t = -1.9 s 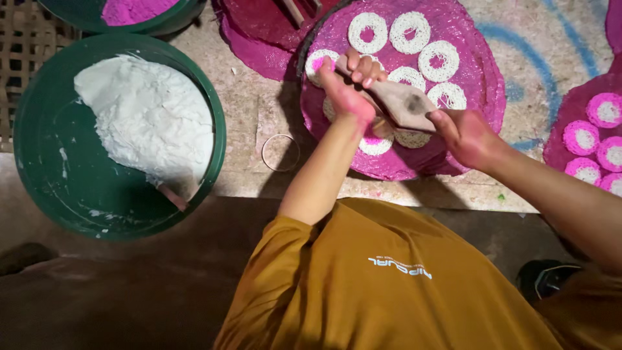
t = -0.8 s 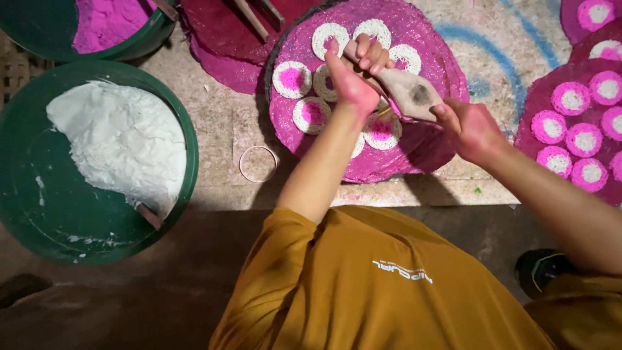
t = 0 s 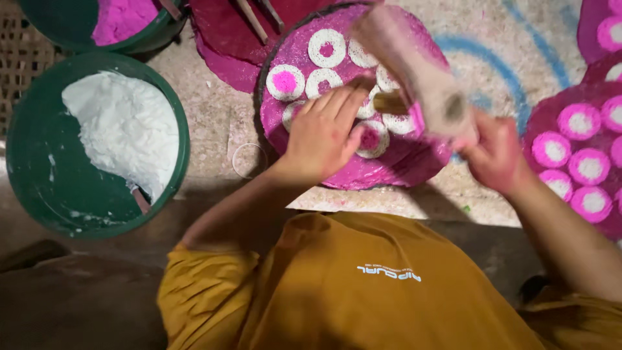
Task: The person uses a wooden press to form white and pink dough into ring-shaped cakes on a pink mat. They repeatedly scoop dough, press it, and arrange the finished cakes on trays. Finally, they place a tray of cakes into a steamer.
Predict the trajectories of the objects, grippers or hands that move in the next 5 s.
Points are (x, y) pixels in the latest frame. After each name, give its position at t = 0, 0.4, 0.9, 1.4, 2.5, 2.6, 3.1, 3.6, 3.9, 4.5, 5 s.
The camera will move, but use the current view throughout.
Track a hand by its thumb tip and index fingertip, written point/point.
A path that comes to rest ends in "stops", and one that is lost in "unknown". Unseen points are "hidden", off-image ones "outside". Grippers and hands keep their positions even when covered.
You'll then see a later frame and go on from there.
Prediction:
wooden press with pink-stained plunger: (430, 89) (314, 260) (159, 260) (67, 88) (43, 47) (51, 50) (32, 39) (65, 48) (57, 39) (70, 71) (136, 107)
wooden spatula for pink dough: (170, 9) (170, 9) (170, 9) hidden (101, 36) (110, 47) outside (116, 27) (98, 30) (115, 15) (99, 43)
left hand: (352, 136)/(359, 103) (310, 271)/(340, 238) (140, 254)/(159, 227) (94, 103)/(114, 111) (71, 48)/(70, 46) (77, 53)/(76, 51) (68, 60)/(70, 60) (95, 53)/(91, 51) (88, 45)/(85, 43) (96, 69)/(71, 48) (151, 127)/(139, 102)
right hand: (449, 141)/(452, 120) (361, 271)/(353, 203) (229, 254)/(253, 233) (114, 1)/outside (134, 49)/(138, 46) (148, 48)/(142, 54) outside (143, 37)/(143, 36) (136, 37)/(120, 38) (164, 21)/(151, 18) (130, 76)/(91, 95)

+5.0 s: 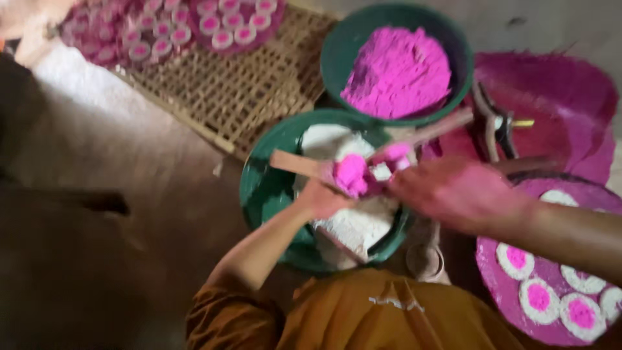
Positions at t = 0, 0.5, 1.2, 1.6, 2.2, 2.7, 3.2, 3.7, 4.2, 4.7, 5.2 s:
wooden press with pink-stained plunger: (358, 170) (348, 161) (326, 166) (338, 167) (330, 164) (304, 144) (311, 132) (292, 110) (405, 158) (442, 279) (552, 283)
wooden spatula for pink dough: (457, 173) (450, 149) (417, 172) (444, 163) (447, 156) (369, 147) (371, 144) (352, 163) (406, 135) (493, 91) hidden
left hand: (358, 191)/(362, 168) (356, 176)/(359, 156) (338, 178)/(332, 154) (340, 175)/(345, 150) (338, 168)/(334, 138) (322, 149)/(310, 123) (333, 143)/(321, 110) (305, 134)/(303, 126) (371, 205)/(385, 200) (429, 271)/(450, 264) (528, 301)/(527, 258)
right hand: (426, 183)/(387, 179) (436, 177)/(409, 163) (400, 190)/(372, 171) (382, 186)/(373, 174) (409, 180)/(380, 162) (415, 170)/(395, 148) (385, 172)/(382, 146) (380, 182)/(371, 163) (460, 184)/(483, 77) (488, 321)/(504, 318) outside/(534, 331)

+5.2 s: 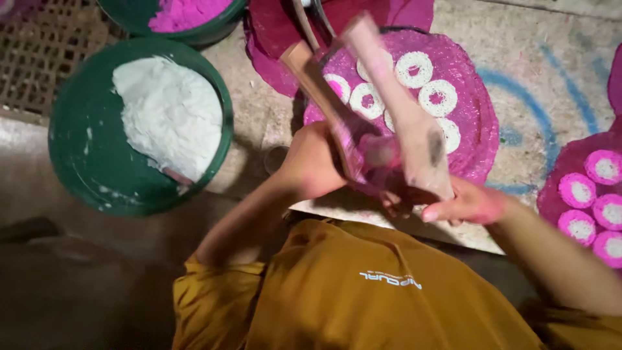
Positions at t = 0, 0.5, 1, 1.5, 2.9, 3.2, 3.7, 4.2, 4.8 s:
wooden press with pink-stained plunger: (384, 141) (551, 129) (494, 111) (407, 145) (430, 133) (437, 127) (427, 121) (410, 112) (434, 85)
round pink mat with white ring cakes: (403, 112) (394, 116) (382, 116) (366, 96) stops
dark round tray stacked with pink mats: (401, 112) (394, 116) (382, 118) (367, 98) stops
left hand: (367, 169)/(359, 128) (325, 155)/(312, 138) (323, 60)/(316, 25) (323, 79)/(349, 71) (354, 81)/(370, 72) (356, 66)/(380, 69) (357, 53)/(376, 61) (340, 47)/(359, 53) (356, 18)/(379, 19)
right hand: (427, 216)/(393, 192) (511, 201)/(504, 150) (518, 178)/(469, 153) (461, 156)/(425, 182) (492, 155)/(450, 174) (480, 153)/(460, 176) (468, 143)/(454, 171) (447, 134)/(446, 161) (486, 105)/(454, 130)

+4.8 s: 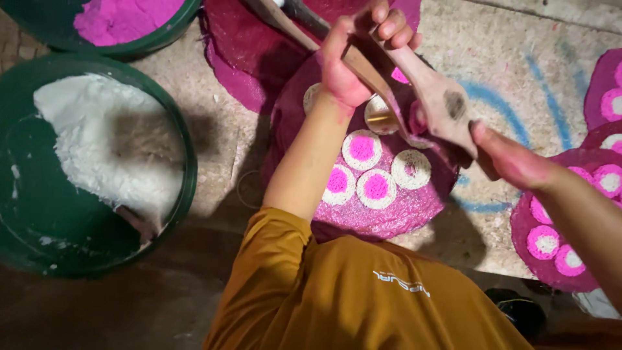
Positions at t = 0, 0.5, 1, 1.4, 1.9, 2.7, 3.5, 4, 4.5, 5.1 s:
wooden press with pink-stained plunger: (428, 102) (423, 100) (478, 108) (456, 114) (475, 139) (444, 150) outside outside stops
round pink mat with white ring cakes: (362, 141) (362, 141) (362, 141) (362, 141) (362, 141) (362, 141) (362, 141) (362, 141) (396, 156) (384, 149)
left hand: (348, 25)/(373, 29) (354, 30)/(369, 40) (410, 8)/(441, 25) (403, 39)/(419, 56) (418, 60)/(435, 74) (387, 62)/(419, 86) (268, 190)/(272, 180) (292, 122)/(284, 110) (294, 113)/(287, 103) (292, 106)/(285, 97)
right hand: (477, 123)/(441, 143) (461, 117)/(449, 146) (529, 127)/(483, 155) (497, 132)/(484, 164) (510, 165)/(489, 201) (472, 168)/(458, 186) (383, 32)/(387, 0) (479, 130)/(484, 118) (436, 142)/(446, 137) (439, 135)/(459, 124)

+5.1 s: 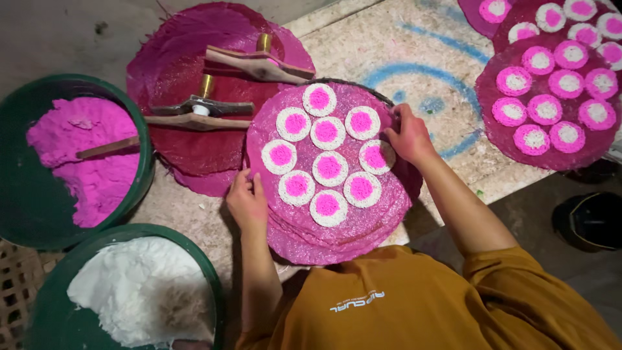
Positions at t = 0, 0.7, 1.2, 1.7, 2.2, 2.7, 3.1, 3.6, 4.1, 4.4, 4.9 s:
wooden press with dark arm and white plunger: (199, 113) (199, 113) (199, 113) (199, 113) (199, 113) (199, 113) (199, 113) (199, 113) (199, 113) (242, 101) (249, 75)
round pink mat with white ring cakes: (330, 163) (430, 92) (501, 36) (485, 41) stops
round pink mat with faded print: hidden (406, 150) (406, 150) (406, 150) (350, 160) (342, 79) (333, 125) (333, 126) (331, 151) (326, 157) (289, 168)
dark round tray stacked with pink mats: (333, 172) (333, 172) (333, 172) (333, 172) (341, 157) stops
thin plastic ring mold: (276, 248) (276, 248) (276, 248) (276, 248) (276, 248) (276, 248) (276, 248) (276, 248) (276, 248) (276, 248) (256, 236)
left hand: (257, 173)/(249, 169) (360, 67)/(354, 65) (434, 33)/(429, 32) (346, 128)/(337, 120) (295, 210)/(272, 204) (298, 207)/(271, 196) (318, 195)/(311, 186) (322, 194)/(307, 184) (307, 189)/(284, 182) (312, 192)/(302, 194) (276, 247)/(269, 232)
right hand: (384, 127)/(393, 111) (507, 34)/(509, 37) outside (512, 17)/(519, 2) (361, 109)/(361, 89) (407, 29)/(398, 33) (392, 151)/(376, 149) (371, 169)/(364, 161) (336, 148)/(327, 140) (280, 111)/(273, 86) (271, 91)/(269, 68)

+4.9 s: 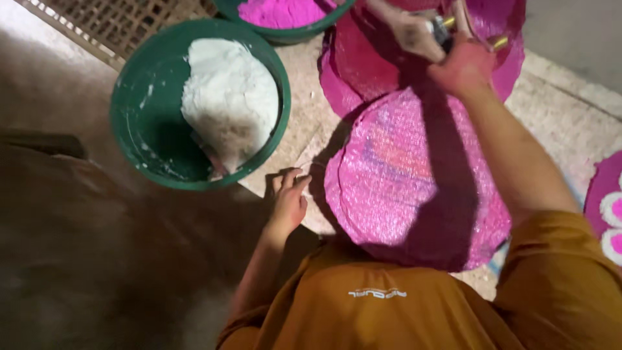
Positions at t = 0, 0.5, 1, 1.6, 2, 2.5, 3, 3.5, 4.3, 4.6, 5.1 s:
wooden press with dark arm and white plunger: (428, 34) (541, 85) (398, 174) (375, 163) (373, 144) (407, 158) (554, 182) (443, 249) outside (175, 277) (87, 177)
thin plastic ring mold: (311, 180) (339, 151) (366, 182) (366, 182) (366, 182) (366, 182) (374, 176) (369, 162) stops
left hand: (302, 194)/(310, 178) (328, 178)/(330, 173) (291, 103)/(344, 103) (285, 117)/(313, 128) (287, 97)/(314, 110) (326, 109)/(358, 119) (377, 190)/(365, 137) (425, 258)/(445, 194) (287, 320)/(305, 300) (229, 270)/(244, 268) (135, 196)/(136, 181)
right hand: (433, 69)/(455, 46) (515, 131)/(525, 110) (441, 181)/(425, 209) (409, 164)/(427, 193) (408, 154)/(417, 168) (452, 163)/(456, 189) (587, 223)/(525, 218) (469, 296)/(488, 266) outside (288, 287)/(291, 268) (180, 173)/(158, 147)

